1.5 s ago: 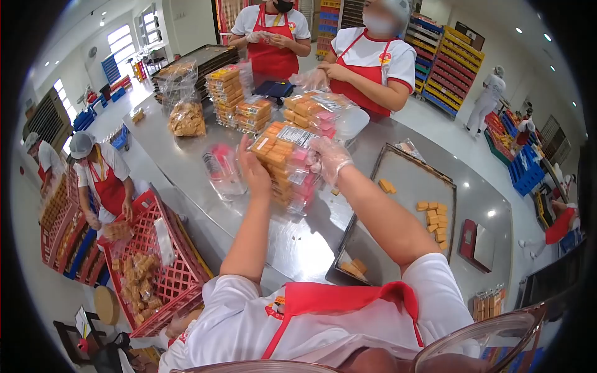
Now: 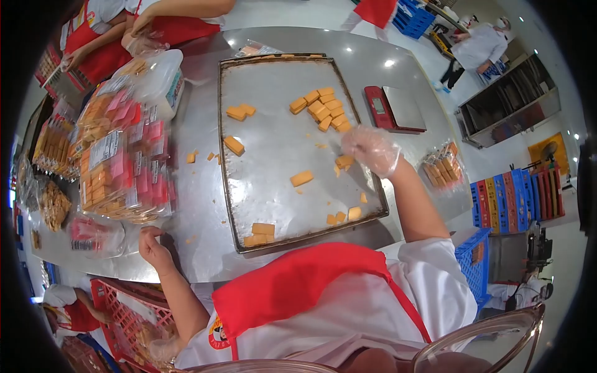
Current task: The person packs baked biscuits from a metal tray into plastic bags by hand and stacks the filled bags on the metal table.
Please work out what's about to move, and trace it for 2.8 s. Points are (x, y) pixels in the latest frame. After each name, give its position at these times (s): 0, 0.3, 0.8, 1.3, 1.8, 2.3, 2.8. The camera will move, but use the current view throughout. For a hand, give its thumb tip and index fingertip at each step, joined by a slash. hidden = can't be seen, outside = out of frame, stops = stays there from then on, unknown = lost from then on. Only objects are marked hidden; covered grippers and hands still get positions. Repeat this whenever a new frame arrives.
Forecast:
rectangular golden biscuit: hidden hidden hidden hidden hidden (350, 184) (345, 204)
right hand: (351, 149)/(349, 144) (350, 148)/(350, 144) (345, 127)/(349, 126) (347, 136)/(343, 126) (348, 135)/(345, 127) (362, 176)/(359, 167) (356, 151)/(351, 146)

